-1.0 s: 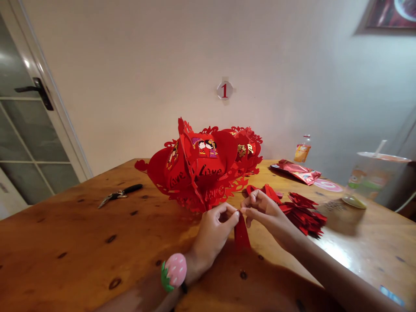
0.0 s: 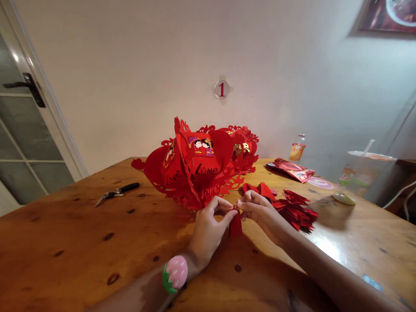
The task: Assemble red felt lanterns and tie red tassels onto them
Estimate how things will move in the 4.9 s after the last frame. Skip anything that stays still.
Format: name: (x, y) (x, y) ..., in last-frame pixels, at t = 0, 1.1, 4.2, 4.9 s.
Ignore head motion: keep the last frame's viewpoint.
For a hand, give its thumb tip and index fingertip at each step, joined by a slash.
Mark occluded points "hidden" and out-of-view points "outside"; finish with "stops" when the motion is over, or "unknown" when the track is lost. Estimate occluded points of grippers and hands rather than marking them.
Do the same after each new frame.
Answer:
red tassel: (235, 224) (259, 185) hidden (242, 191)
left hand: (235, 210)/(231, 210) (303, 282)/(305, 257) (305, 276)/(302, 235) (227, 206)/(235, 184)
right hand: (240, 204)/(248, 201) (268, 167)/(274, 176) unknown

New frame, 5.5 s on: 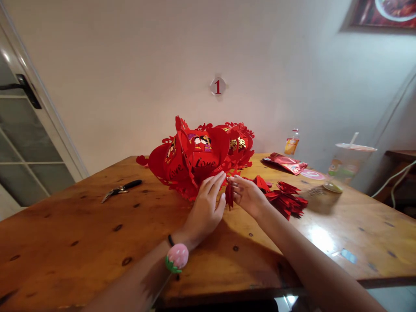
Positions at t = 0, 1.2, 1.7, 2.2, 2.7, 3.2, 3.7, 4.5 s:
red tassel: (229, 192) (229, 192) (229, 192) (228, 196) (229, 195) (223, 191) (221, 186) (211, 191)
left hand: (222, 194)/(229, 175) (221, 194)/(226, 176) (221, 194)/(227, 177) (221, 195)/(230, 184) (222, 197)/(229, 181) (226, 195)/(229, 180) (220, 190)/(224, 179) (217, 187)/(218, 179)
right hand: (233, 179)/(235, 177) (229, 180)/(234, 179) (229, 180)/(234, 179) (230, 180)/(235, 180) (232, 179)/(238, 179) (231, 181)/(238, 179) (227, 185)/(233, 184) (223, 188)/(230, 187)

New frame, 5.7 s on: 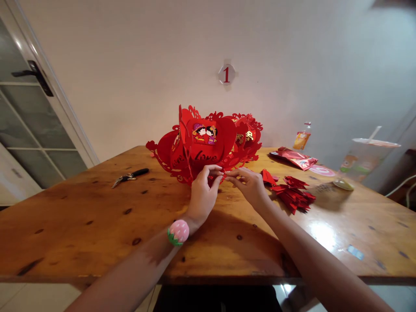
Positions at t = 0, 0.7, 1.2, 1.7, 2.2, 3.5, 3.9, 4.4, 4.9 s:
right hand: (227, 178)/(225, 178) (227, 178)/(226, 179) (228, 177)/(227, 179) (228, 178)/(227, 178) (226, 178)/(224, 175) (227, 178)/(236, 162) (226, 179)/(237, 164) (226, 180)/(237, 165) (226, 179)/(240, 170)

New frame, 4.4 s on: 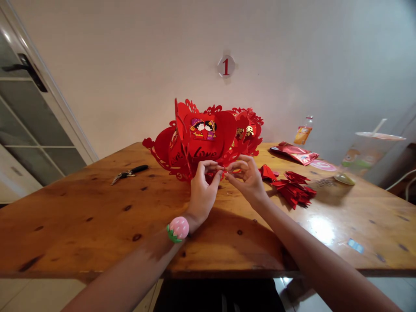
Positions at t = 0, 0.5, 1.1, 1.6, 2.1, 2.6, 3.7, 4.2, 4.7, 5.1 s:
red tassel: (211, 176) (212, 176) (212, 176) (211, 176) (211, 177) (211, 177) (210, 176) (215, 178) (224, 180) (220, 184)
left hand: (221, 171)/(217, 165) (221, 172)/(217, 167) (221, 173)/(218, 168) (221, 173)/(218, 167) (222, 173)/(219, 168) (222, 173)/(218, 167) (221, 172)/(218, 169) (222, 175)/(225, 170) (222, 174)/(224, 168) (222, 173)/(221, 170)
right hand: (226, 176)/(237, 161) (226, 175)/(240, 165) (226, 175)/(242, 168) (226, 176)/(237, 167) (225, 176)/(236, 165) (226, 174)/(234, 163) (226, 175)/(234, 163) (230, 170)/(236, 163) (233, 167)/(237, 164) (237, 165)/(236, 171)

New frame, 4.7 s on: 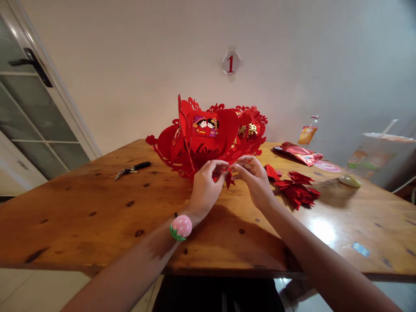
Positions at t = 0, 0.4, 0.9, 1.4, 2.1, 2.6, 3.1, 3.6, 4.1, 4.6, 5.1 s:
left hand: (226, 172)/(228, 166) (226, 171)/(225, 168) (233, 173)/(233, 166) (232, 173)/(232, 165) (232, 173)/(231, 167) (233, 173)/(232, 167) (230, 172)/(233, 166) (232, 175)/(234, 170) (231, 171)/(231, 167) (229, 172)/(228, 167) (233, 176)/(234, 170)
right hand: (237, 165)/(241, 162) (242, 163)/(240, 170) (240, 164)/(225, 171) (243, 161)/(231, 169) (236, 168)/(229, 178) (242, 161)/(226, 170) (234, 169)/(230, 172) (234, 172)/(230, 173) (233, 167)/(231, 177) (236, 165)/(231, 168) (233, 173)/(225, 175)

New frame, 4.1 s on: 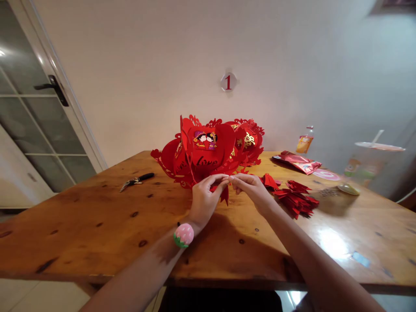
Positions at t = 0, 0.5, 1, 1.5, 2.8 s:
left hand: (229, 182)/(229, 178) (228, 182)/(227, 178) (231, 186)/(232, 180) (230, 188)/(236, 180) (234, 189)/(238, 187)
right hand: (230, 178)/(229, 187) (234, 176)/(229, 179) (231, 184)/(224, 185) (229, 186)/(229, 188) (317, 190)/(321, 192)

